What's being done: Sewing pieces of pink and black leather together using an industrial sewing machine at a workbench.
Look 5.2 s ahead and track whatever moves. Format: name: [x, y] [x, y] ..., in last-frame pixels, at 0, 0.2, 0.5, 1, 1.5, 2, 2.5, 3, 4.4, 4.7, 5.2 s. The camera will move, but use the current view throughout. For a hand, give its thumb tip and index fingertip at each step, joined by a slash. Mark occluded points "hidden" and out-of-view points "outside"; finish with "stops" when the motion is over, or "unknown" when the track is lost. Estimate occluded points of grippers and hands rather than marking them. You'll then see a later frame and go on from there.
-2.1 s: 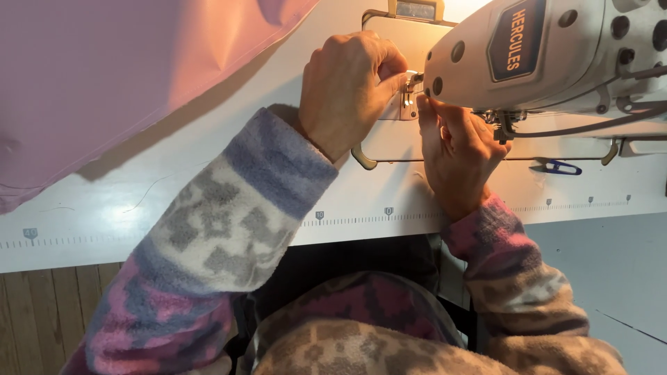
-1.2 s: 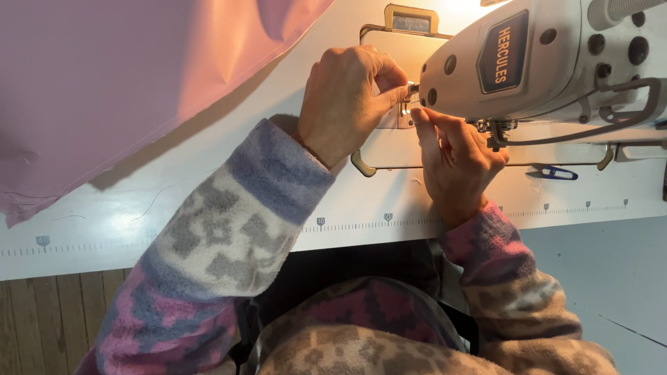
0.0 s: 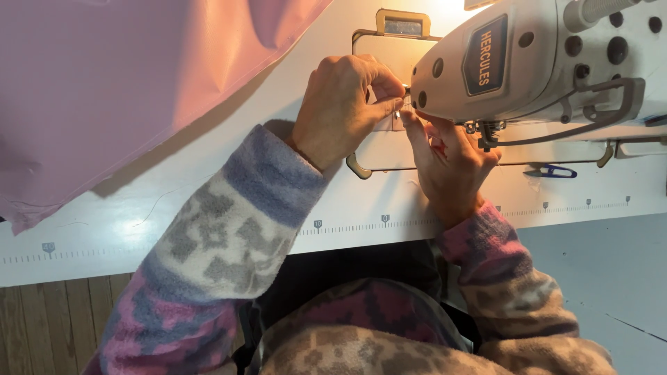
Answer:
thin white sewing thread: [402, 105] [405, 109] [417, 120] [415, 138] [406, 136] [403, 140] [401, 138] [405, 133] [397, 93] [396, 94] [403, 102]
left hand: [398, 100]/[398, 91] [399, 98]/[398, 90] [395, 140]/[397, 125] [403, 155]/[395, 153] [394, 145]/[396, 138] [397, 145]/[395, 133] [395, 138]/[394, 132] [396, 147]/[392, 142] [388, 94]/[384, 94] [388, 94]/[383, 95] [396, 102]/[395, 98]
right hand: [406, 118]/[420, 112] [411, 121]/[423, 122] [437, 138]/[443, 136] [433, 140]/[438, 138] [396, 152]/[412, 131] [408, 140]/[415, 135] [408, 140]/[414, 137] [403, 152]/[422, 126] [417, 118]/[416, 119] stops

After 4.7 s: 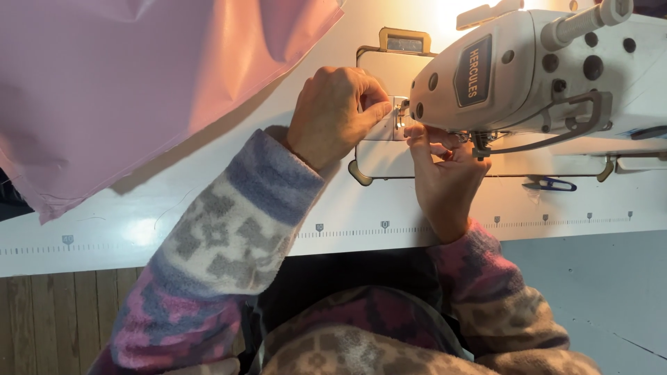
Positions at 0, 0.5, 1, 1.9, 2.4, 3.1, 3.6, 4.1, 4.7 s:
thin white sewing thread: [394, 106] [400, 113] [405, 119] [358, 146] [376, 211] [392, 217] [402, 247] [346, 160] [392, 119]
left hand: [386, 106]/[382, 106] [394, 114]/[393, 110] [399, 123]/[401, 108] [301, 151]/[300, 159] [374, 225]/[366, 203] [384, 226]/[379, 205] [400, 257]/[402, 245] [365, 201]/[360, 190] [389, 125]/[379, 125]
right hand: [417, 127]/[415, 128] [416, 128]/[413, 127] [410, 129]/[409, 131] [473, 166]/[472, 164] [403, 207]/[418, 183] [393, 213]/[409, 210] [377, 241]/[375, 215] [377, 225]/[365, 222] [392, 217]/[388, 176]

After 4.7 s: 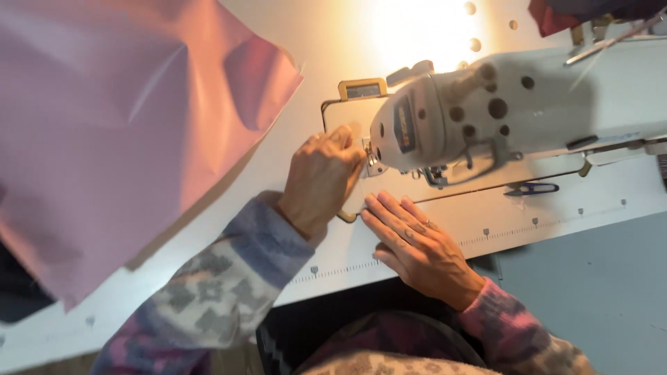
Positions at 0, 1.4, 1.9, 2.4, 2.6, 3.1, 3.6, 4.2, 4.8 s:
thin white sewing thread: [366, 155] [351, 152] [352, 154] [352, 156] [352, 155] [355, 155] [357, 162] [355, 185] [354, 187]
left hand: [364, 161]/[355, 163] [350, 159]/[341, 169] [351, 161]/[343, 168] [351, 162]/[341, 169] [350, 163]/[340, 169] [344, 163]/[342, 168] [356, 165]/[346, 168] [357, 164]/[349, 159] [355, 169]/[352, 154]
right hand: [380, 246]/[369, 209] [390, 187]/[382, 159] [388, 186]/[379, 160] [387, 187]/[378, 161] [387, 187]/[378, 160] [390, 184]/[382, 162] [409, 178]/[404, 170] [402, 178]/[393, 169] [400, 178]/[390, 171]

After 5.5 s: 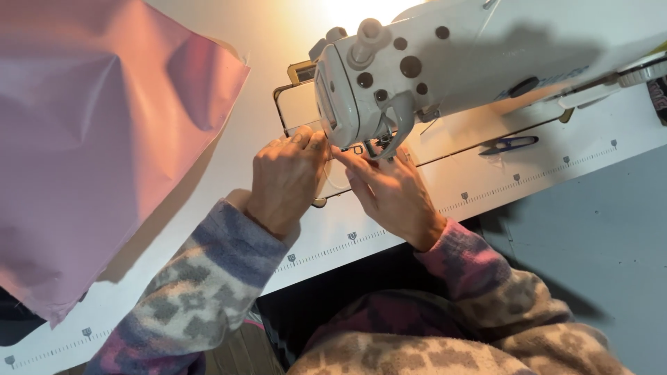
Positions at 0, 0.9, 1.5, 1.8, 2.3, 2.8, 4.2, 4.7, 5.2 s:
thin white sewing thread: [328, 170] [328, 172] [329, 171] [329, 170] [329, 171] [332, 168] [327, 172] [339, 152] [329, 150]
left hand: [327, 150]/[318, 146] [329, 150]/[317, 151] [329, 149]/[320, 149] [330, 149]/[320, 149] [330, 147]/[321, 148] [330, 147]/[325, 145] [325, 201]/[332, 191] [325, 230]/[333, 240] [310, 156]/[311, 158]
right hand: [351, 174]/[337, 150] [342, 182]/[333, 147] [342, 181]/[330, 144] [340, 178]/[331, 143] [345, 178]/[334, 143] [366, 166]/[361, 156] [342, 213]/[346, 186] unknown

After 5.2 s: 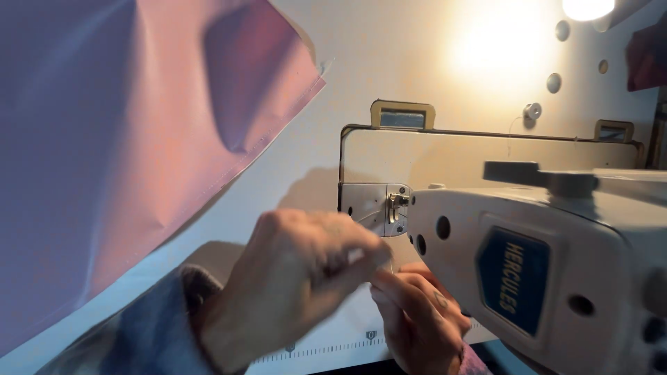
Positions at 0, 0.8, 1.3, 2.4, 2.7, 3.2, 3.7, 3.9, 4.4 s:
thin white sewing thread: [390, 255] [373, 228] [372, 227] [363, 220] stops
left hand: [379, 283]/[376, 280] [365, 229]/[359, 225] [370, 236]/[362, 231] [357, 227]/[339, 236] [345, 231]/[340, 237] [336, 239]/[339, 242] [337, 237]/[339, 240] [338, 236]/[338, 239] [342, 235]/[343, 236]
right hand: [369, 329]/[370, 315] [349, 299]/[350, 275] [422, 251]/[422, 258] [414, 258]/[421, 219] [413, 266]/[409, 228] [415, 263]/[417, 225] [415, 263]/[413, 228] [412, 264]/[398, 228] [412, 265]/[399, 227]

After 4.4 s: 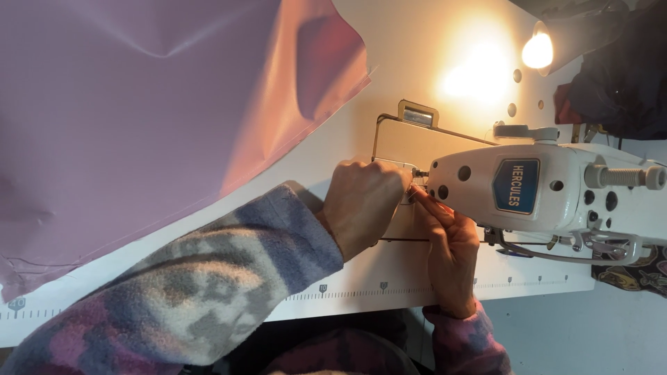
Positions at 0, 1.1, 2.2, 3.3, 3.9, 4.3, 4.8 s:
thin white sewing thread: [411, 181] [408, 181] [399, 193] [401, 193] [400, 192] [404, 189] [408, 176]
left hand: [390, 193]/[392, 193] [410, 185]/[401, 185] [398, 186]/[388, 187] [403, 185]/[399, 180] [401, 185]/[393, 182] [406, 186]/[408, 176] [413, 169]/[406, 161]
right hand: [433, 218]/[423, 194] [426, 213]/[422, 211] [401, 195]/[401, 191] [399, 196]/[402, 191] [397, 195]/[399, 192] [398, 199]/[398, 194] [476, 260]/[477, 259]

